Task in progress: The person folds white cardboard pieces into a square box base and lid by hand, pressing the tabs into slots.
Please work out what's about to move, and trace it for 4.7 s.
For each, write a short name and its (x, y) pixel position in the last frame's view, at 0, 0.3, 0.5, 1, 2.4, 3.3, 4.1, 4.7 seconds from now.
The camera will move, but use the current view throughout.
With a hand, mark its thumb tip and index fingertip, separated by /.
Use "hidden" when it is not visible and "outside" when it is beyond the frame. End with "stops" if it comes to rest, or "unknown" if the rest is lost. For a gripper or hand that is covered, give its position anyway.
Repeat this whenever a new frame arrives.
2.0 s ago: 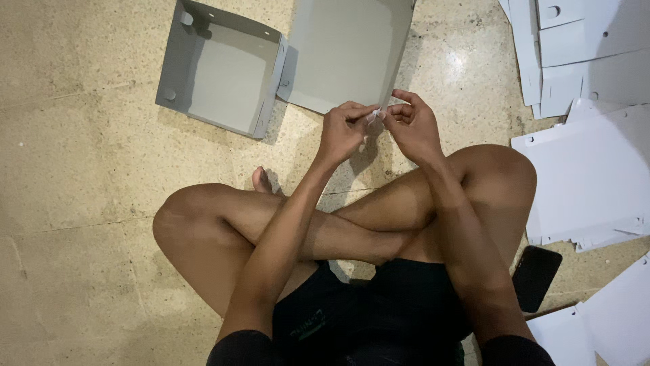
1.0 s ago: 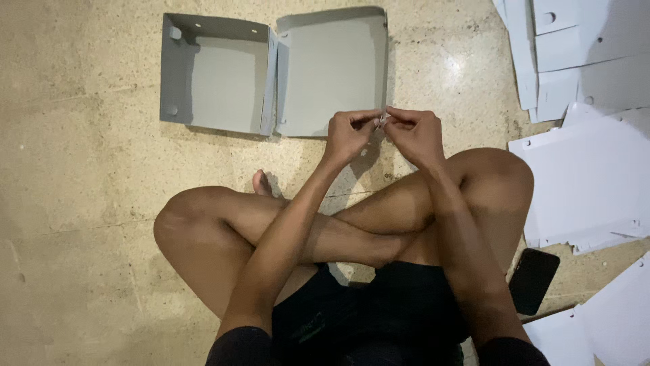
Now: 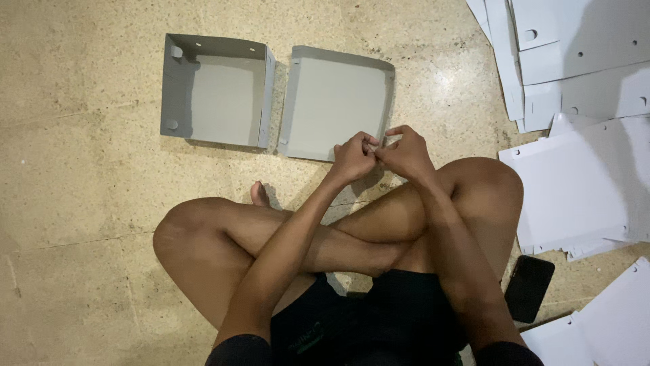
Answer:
shallow cardboard box lid: (336, 105) (347, 106) (358, 101) (357, 94) (348, 98) (350, 108) (350, 123) (360, 121)
left hand: (371, 155)/(376, 146) (373, 167)/(377, 153) (372, 170)/(376, 157) (374, 167)/(366, 166) (323, 157)/(309, 129) (327, 161)/(313, 143) (314, 99)/(299, 67) (318, 79)/(315, 84)
right hand: (374, 149)/(389, 139) (375, 158)/(388, 162) (373, 157)/(381, 168) (384, 153)/(392, 162) (394, 141)/(400, 132) (391, 150)/(399, 140) (394, 105)/(412, 79) (406, 76)/(403, 66)

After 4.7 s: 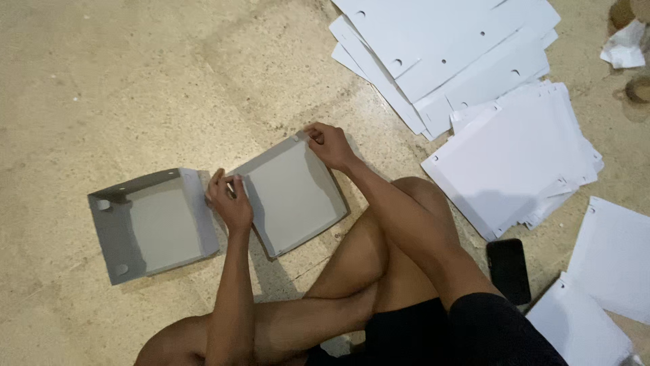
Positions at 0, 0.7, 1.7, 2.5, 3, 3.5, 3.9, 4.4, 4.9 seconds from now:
shallow cardboard box lid: (288, 193) (297, 201) (268, 180) (252, 206) (247, 202) stops
left hand: (235, 177)/(235, 180) (233, 182)/(231, 169) (312, 220)/(302, 203) (305, 217)/(305, 207) (302, 221)/(301, 216) (302, 220)/(300, 215) (301, 218)/(302, 215) (297, 218)/(300, 213) (296, 217)/(298, 210)
right hand: (309, 141)/(304, 133) (306, 147)/(296, 136) (315, 192)/(323, 200) (306, 210)/(308, 205) (302, 212)/(304, 206) (303, 209)/(305, 204) (302, 210)/(304, 206) (306, 209)/(307, 204) (304, 201)/(305, 196)

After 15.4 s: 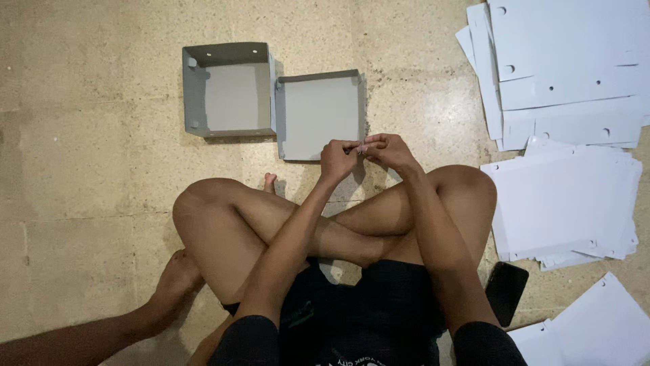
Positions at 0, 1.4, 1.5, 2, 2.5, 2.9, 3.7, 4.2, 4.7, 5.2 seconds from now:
shallow cardboard box lid: (320, 116) (335, 135) (336, 141) (330, 145) (327, 148) (325, 147) (326, 149) (326, 148) (322, 147) (321, 145)
left hand: (357, 148)/(361, 144) (366, 170)/(366, 166) (368, 173)/(368, 170) (377, 108)/(368, 108) (371, 120)/(371, 115) (369, 121)/(370, 116) (368, 123)/(369, 118) (368, 116)/(370, 114) stops
right hand: (362, 149)/(365, 142) (373, 124)/(382, 120) (380, 123)/(383, 118) (381, 127)/(382, 113) (379, 121)/(377, 118) (376, 119)/(375, 119) (372, 121)/(374, 119) stops

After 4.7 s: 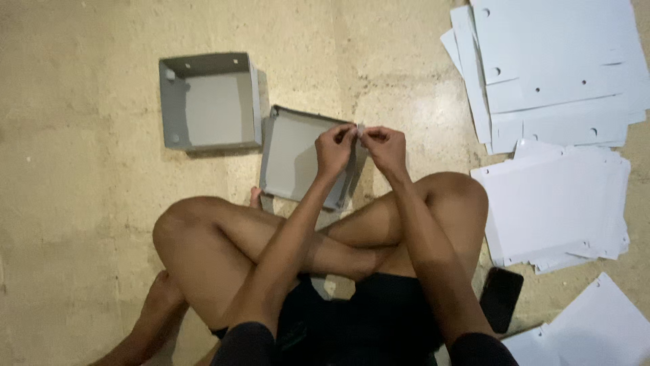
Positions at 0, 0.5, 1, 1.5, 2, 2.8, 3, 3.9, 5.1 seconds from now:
shallow cardboard box lid: (308, 159) (307, 157) (308, 158) (307, 158) (308, 156) (309, 156) (309, 156) (309, 154) (310, 144)

